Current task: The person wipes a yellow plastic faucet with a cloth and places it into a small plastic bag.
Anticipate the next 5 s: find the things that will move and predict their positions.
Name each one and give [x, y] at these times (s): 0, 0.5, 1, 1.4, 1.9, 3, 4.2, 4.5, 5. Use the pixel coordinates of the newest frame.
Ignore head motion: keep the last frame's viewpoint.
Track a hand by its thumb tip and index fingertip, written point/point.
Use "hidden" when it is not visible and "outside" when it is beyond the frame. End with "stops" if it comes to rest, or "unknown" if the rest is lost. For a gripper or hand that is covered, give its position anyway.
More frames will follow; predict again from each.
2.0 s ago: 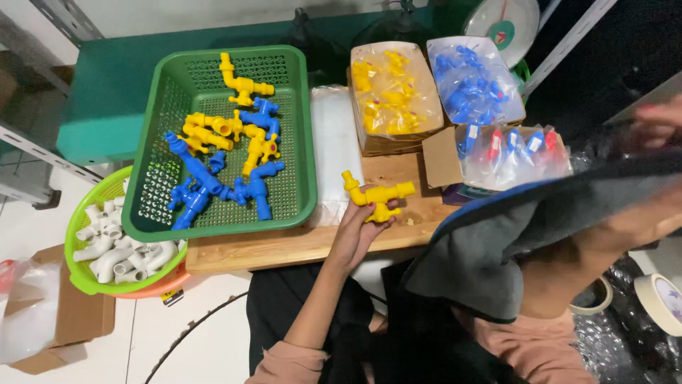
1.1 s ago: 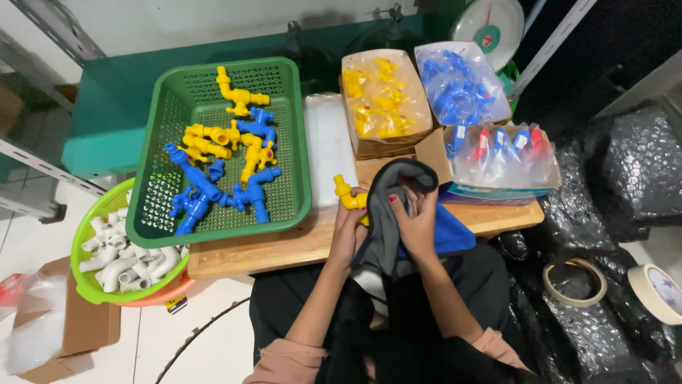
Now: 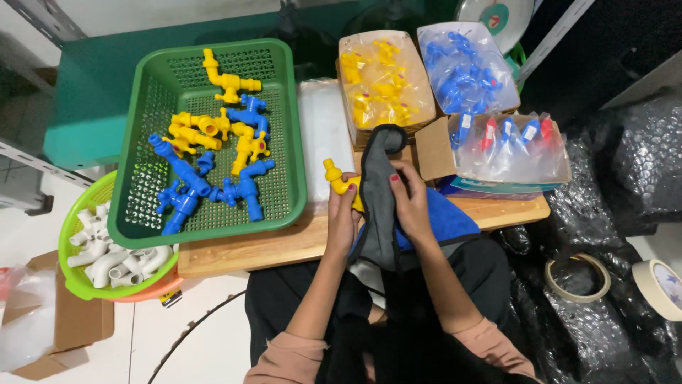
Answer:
yellow plastic faucet: [346, 186] [353, 186] [361, 189] [355, 187] [354, 184] [363, 188] [373, 197] [361, 191] [368, 190]
blue and gray cloth: [396, 205] [399, 214] [401, 217] [401, 218] [400, 219] [405, 219] [412, 219] stops
left hand: [352, 185]/[353, 177] [353, 185]/[356, 178] [360, 188]/[360, 177] [354, 187]/[357, 179] [346, 182]/[352, 175] [363, 190]/[364, 179] [379, 200]/[379, 187] [362, 192]/[361, 179] [369, 193]/[371, 182]
right hand: [391, 172]/[385, 163] [393, 172]/[378, 171] [409, 170]/[395, 185] [381, 183]/[383, 170] [389, 180]/[381, 167] [413, 166]/[404, 179] [403, 177]/[404, 189] [386, 192]/[386, 175] [412, 179]/[391, 176]

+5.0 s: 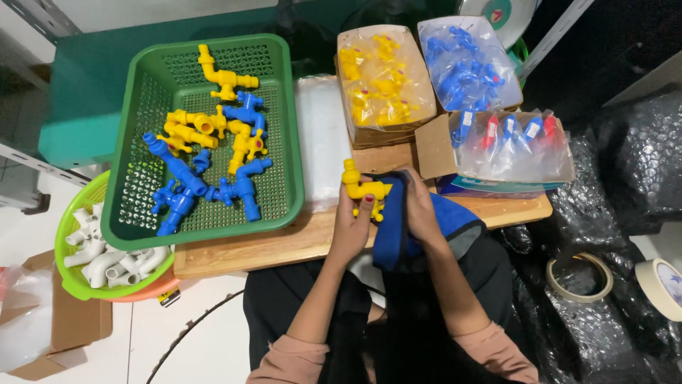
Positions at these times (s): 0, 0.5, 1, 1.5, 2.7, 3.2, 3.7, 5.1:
yellow plastic faucet: [367, 190] [374, 195] [357, 188] [385, 192] [366, 184] [368, 181] [374, 186] [375, 189]
left hand: [368, 193]/[369, 182] [380, 201]/[378, 188] [364, 194]/[342, 168] [393, 213]/[372, 171] [367, 186]/[361, 181] [372, 188]/[365, 173] [381, 195]/[373, 184] [372, 191]/[373, 185]
right hand: [411, 179]/[390, 175] [412, 167]/[400, 181] [397, 189]/[393, 183] [412, 179]/[411, 180] [406, 178]/[396, 180] [413, 172]/[400, 162] [425, 166]/[402, 174] [414, 177]/[400, 172]

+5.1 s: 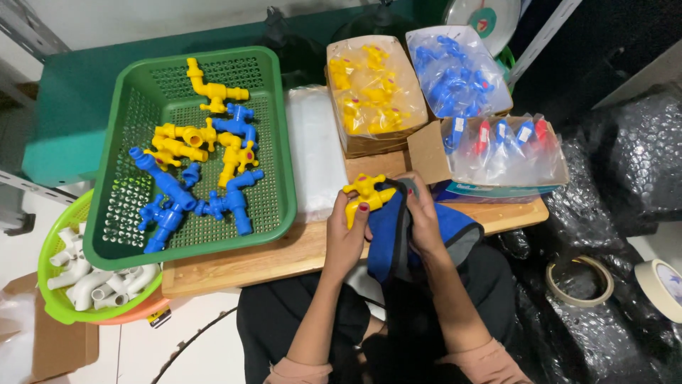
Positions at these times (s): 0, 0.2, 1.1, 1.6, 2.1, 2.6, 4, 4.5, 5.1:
right hand: [407, 185]/[392, 181] [407, 185]/[397, 187] [416, 180]/[398, 177] [416, 176]/[406, 185] [417, 178]/[408, 188] [415, 181]/[408, 193] [408, 184]/[395, 190] [402, 193]/[396, 189] [423, 187]/[416, 178]

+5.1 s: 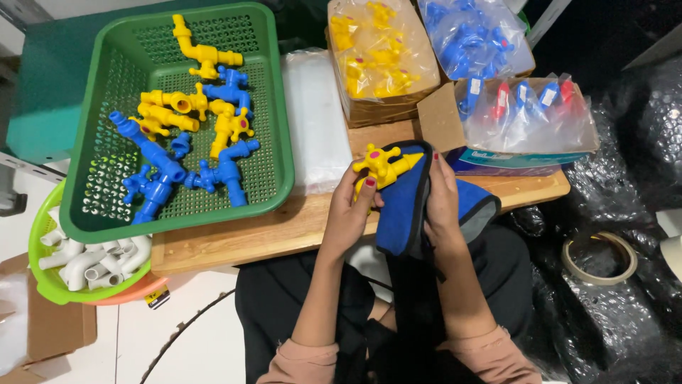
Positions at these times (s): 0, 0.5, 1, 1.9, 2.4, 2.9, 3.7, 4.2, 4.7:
yellow plastic faucet: [384, 171] [371, 171] [374, 170] [376, 171] [381, 173] [384, 177] [369, 175] [369, 168] [346, 175]
left hand: [371, 175]/[376, 158] [362, 171]/[375, 168] [364, 174]/[375, 169] [368, 175]/[377, 170] [371, 177]/[379, 165] [376, 182]/[386, 172] [354, 181]/[364, 172] [367, 180]/[346, 149] [344, 189]/[327, 178]
right hand: [435, 158]/[427, 150] [392, 175]/[397, 159] [400, 167]/[400, 158] [394, 176]/[404, 169] [424, 158]/[406, 160] [438, 155]/[423, 182] [455, 163]/[431, 167] [450, 164]/[430, 162] [445, 171]/[423, 165]

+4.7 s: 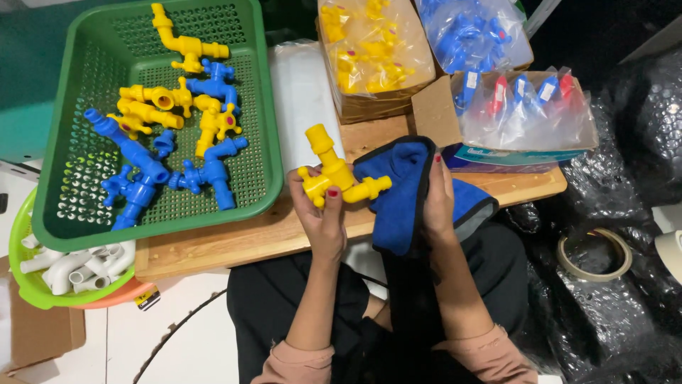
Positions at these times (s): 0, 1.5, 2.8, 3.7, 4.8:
yellow plastic faucet: [337, 174] [350, 173] [343, 174] [343, 174] [347, 170]
blue and gray cloth: [410, 194] [409, 207] [404, 207] [410, 194] [406, 208]
left hand: [335, 189]/[318, 176] [341, 172]/[344, 167] [336, 174]/[332, 167] [336, 177]/[331, 168] [349, 177]/[342, 170]
right hand: [440, 168]/[418, 162] [398, 170]/[398, 164] [392, 173]/[387, 160] [440, 166]/[425, 154] [382, 183]/[389, 165]

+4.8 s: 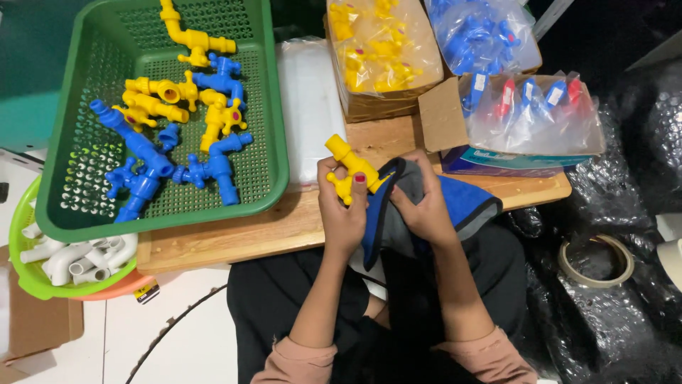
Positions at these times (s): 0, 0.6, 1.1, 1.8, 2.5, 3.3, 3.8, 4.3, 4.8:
yellow plastic faucet: [355, 169] [372, 184] [354, 168] [353, 164] [352, 164] [357, 165] [367, 170] [380, 173] [375, 172]
left hand: [357, 175]/[350, 168] [389, 190]/[368, 176] [360, 174]/[349, 164] [354, 168]/[351, 162] [357, 171]/[349, 168] [360, 171]/[352, 165] [397, 192]/[364, 166] [397, 190]/[383, 171] [376, 185]/[375, 155]
right hand: [389, 182]/[397, 165] [401, 162]/[404, 155] [388, 183]/[395, 167] [385, 188]/[393, 167] [387, 184]/[387, 158] [384, 189]/[391, 169] [402, 170]/[406, 168] [424, 166]/[425, 167] [417, 167]/[411, 167]

